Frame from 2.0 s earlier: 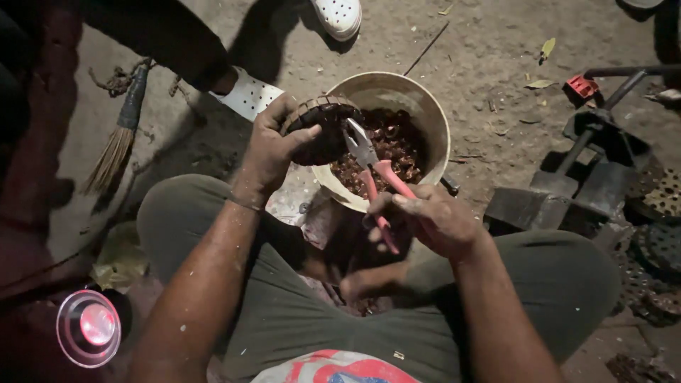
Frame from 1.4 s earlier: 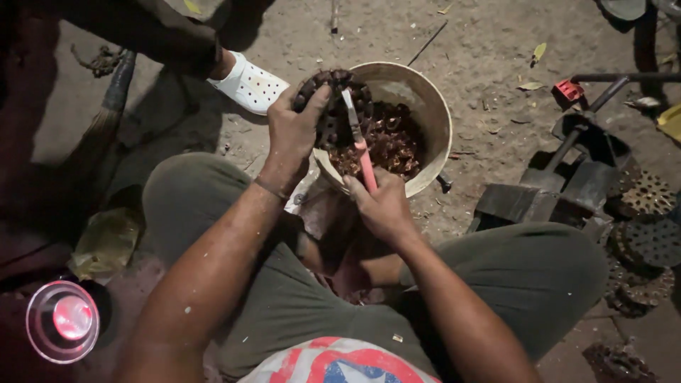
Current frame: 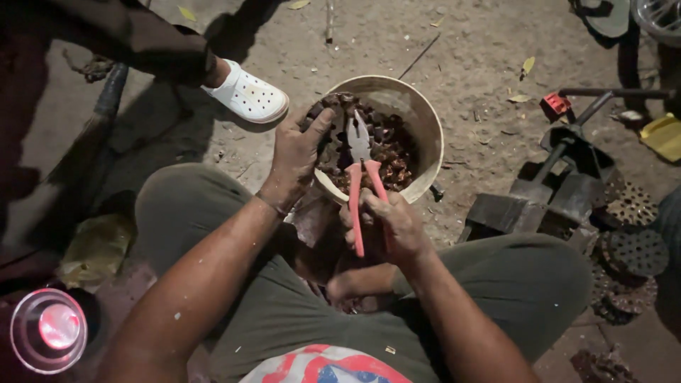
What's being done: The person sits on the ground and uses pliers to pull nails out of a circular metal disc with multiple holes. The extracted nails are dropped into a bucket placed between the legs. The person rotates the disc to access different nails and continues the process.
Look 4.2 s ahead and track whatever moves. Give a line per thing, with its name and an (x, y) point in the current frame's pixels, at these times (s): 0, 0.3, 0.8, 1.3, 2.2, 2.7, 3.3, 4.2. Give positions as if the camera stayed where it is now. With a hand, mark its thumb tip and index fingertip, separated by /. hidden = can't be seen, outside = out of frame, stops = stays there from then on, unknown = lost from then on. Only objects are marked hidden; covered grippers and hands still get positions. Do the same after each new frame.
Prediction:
round perforated metal disc: (334, 130) (340, 141) (327, 144) (326, 137) (330, 131) (336, 133) (328, 136) (337, 140)
pink-handled pliers: (363, 167) (369, 173) (356, 170) (382, 148) (377, 168) (367, 167) (390, 156) (386, 174)
left hand: (329, 113)/(335, 107) (326, 112)/(341, 106) (323, 115)/(319, 112) (315, 114)/(308, 115) (333, 122)/(323, 114) (323, 109)/(335, 107) (332, 128)/(319, 123) (347, 141)/(328, 139)
right hand: (372, 197)/(353, 193) (390, 203)/(354, 177) (365, 221)/(352, 200) (397, 196)/(393, 157) (372, 200)/(373, 197) (384, 199)/(375, 215) (400, 210)/(398, 168) (405, 205)/(403, 189)

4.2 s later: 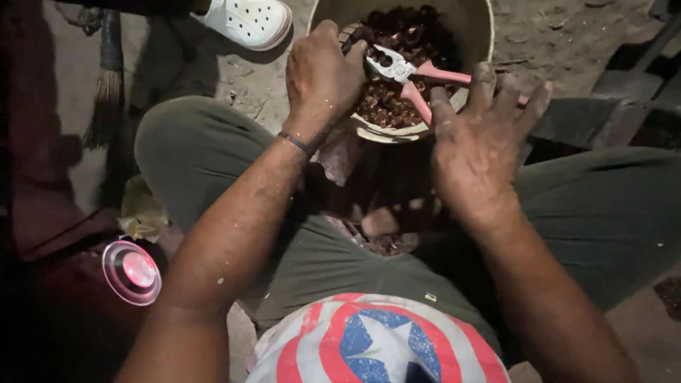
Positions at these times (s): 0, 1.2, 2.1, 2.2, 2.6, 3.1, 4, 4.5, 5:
round perforated metal disc: (351, 45) (353, 25) (333, 33) (334, 35) (347, 38) (348, 11) (346, 45) (343, 48) (344, 33)
pink-handled pliers: (418, 81) (390, 66) (417, 66) (416, 69) (405, 71) (402, 74) (438, 39) (410, 59) (401, 87)
left hand: (364, 43)/(339, 45) outside (338, 27)/(323, 27) (340, 28)/(321, 29) (355, 43)/(331, 45) (342, 1)/(330, 11) (325, 7)/(329, 18) (341, 23)/(332, 25) (353, 21)/(341, 1)
right hand: (444, 119)/(442, 99) (418, 113)/(370, 79) (434, 131)/(435, 74) (429, 135)/(433, 78) (429, 141)/(423, 83) (432, 121)/(395, 118) (452, 107)/(439, 52) (438, 107)/(422, 60) (398, 134)/(395, 136)

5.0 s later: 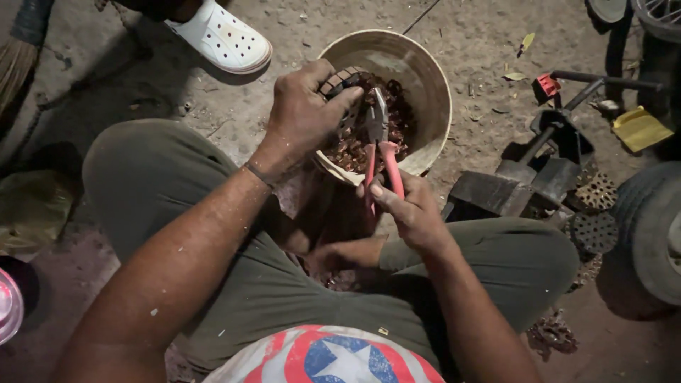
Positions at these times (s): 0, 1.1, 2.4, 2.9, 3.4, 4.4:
round perforated metal disc: (346, 98) (330, 93) (339, 80) (355, 86) (384, 101) (368, 90)
pink-handled pliers: (380, 150) (364, 155) (381, 146) (383, 150) (408, 159) (422, 156)
left hand: (357, 92)/(349, 74) (326, 71)/(315, 76) (340, 73)/(327, 77) (363, 75)/(358, 61) (404, 81)/(392, 61) (369, 75)/(353, 50)
right hand: (374, 188)/(366, 188) (381, 213)/(353, 182) (410, 200)/(372, 177) (365, 179)/(385, 130) (393, 180)/(415, 139) (431, 207)/(417, 153)

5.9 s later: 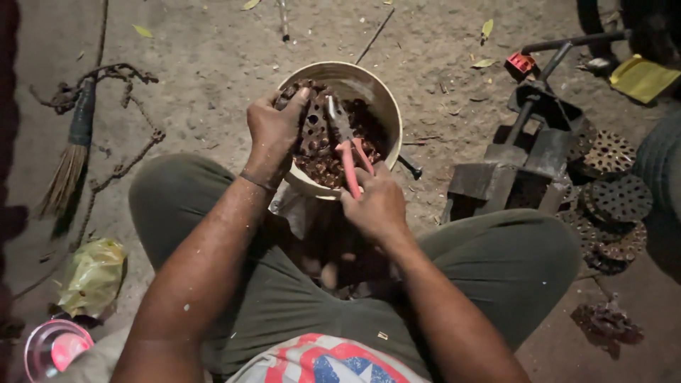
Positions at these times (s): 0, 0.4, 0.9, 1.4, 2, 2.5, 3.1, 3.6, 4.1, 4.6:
round perforated metal disc: (310, 117) (292, 108) (314, 115) (305, 115) (308, 115) (310, 110) (311, 101) (316, 110) (310, 106) (311, 104)
pink-handled pliers: (350, 148) (371, 151) (363, 166) (357, 158) (355, 157) (336, 156) (351, 148) (352, 151) (348, 146) (358, 151)
left hand: (305, 91)/(299, 93) (275, 82)/(269, 88) (301, 92)/(296, 93) (294, 93)/(290, 96) (292, 94)/(288, 98) (296, 93)/(295, 93) (299, 90)/(295, 81) (304, 95)/(297, 92) (295, 89)/(295, 87) (304, 94)/(302, 85)
right hand: (344, 192)/(352, 171) (362, 202)/(354, 195) (371, 216)/(369, 193) (362, 202)/(340, 183) (364, 209)/(339, 183) (360, 213)/(325, 191) (377, 191)/(347, 184) (357, 198)/(349, 198) (372, 196)/(340, 176) (353, 199)/(359, 207)

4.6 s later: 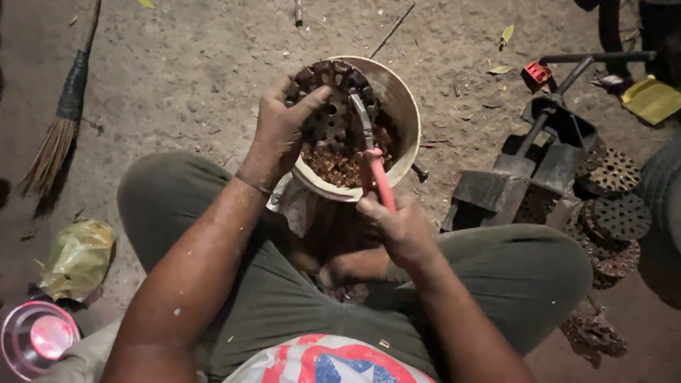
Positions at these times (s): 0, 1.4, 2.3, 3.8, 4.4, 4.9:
round perforated metal disc: (328, 103) (324, 103) (318, 111) (289, 108) (317, 102) (310, 121)
pink-handled pliers: (372, 156) (358, 151) (368, 162) (336, 143) (358, 152) (352, 158)
left hand: (322, 93)/(320, 82) (315, 85)/(311, 86) (304, 88)/(301, 91) (291, 95)/(284, 84) (309, 90)/(305, 83) (302, 96)/(294, 99)
right hand: (364, 207)/(368, 213) (347, 196)/(358, 183) (374, 216)/(364, 210) (347, 187)/(353, 184) (370, 201)/(351, 185) (350, 215)/(359, 191)

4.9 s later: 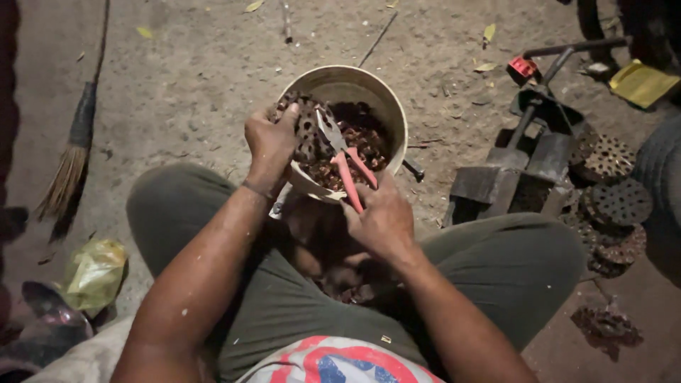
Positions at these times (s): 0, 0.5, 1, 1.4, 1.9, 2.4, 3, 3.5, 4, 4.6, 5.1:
round perforated metal disc: (305, 128) (311, 118) (306, 116) (301, 116) (310, 119) (305, 113) (304, 111) (314, 111) (313, 111) (308, 120) (312, 114)
pink-handled pliers: (345, 157) (361, 163) (359, 158) (367, 162) (358, 155) (342, 155) (344, 151) (360, 159) (364, 160) (349, 151) (360, 156)
left hand: (296, 105)/(289, 109) (292, 98)/(293, 101) (289, 101)/(289, 99) (285, 101)/(281, 104) (294, 103)/(290, 102) (292, 96)/(289, 95) (289, 93)/(284, 92) (302, 98)/(294, 89) (302, 98)/(295, 89) (298, 101)/(302, 102) (304, 101)/(298, 100)
right hand: (347, 211)/(354, 189) (364, 208)/(357, 197) (372, 202)/(352, 189) (375, 204)/(355, 190) (371, 212)/(348, 184) (370, 207)/(337, 183) (375, 208)/(342, 175) (383, 186)/(353, 190) (388, 184)/(364, 173) (349, 195)/(357, 178) (359, 195)/(350, 185)

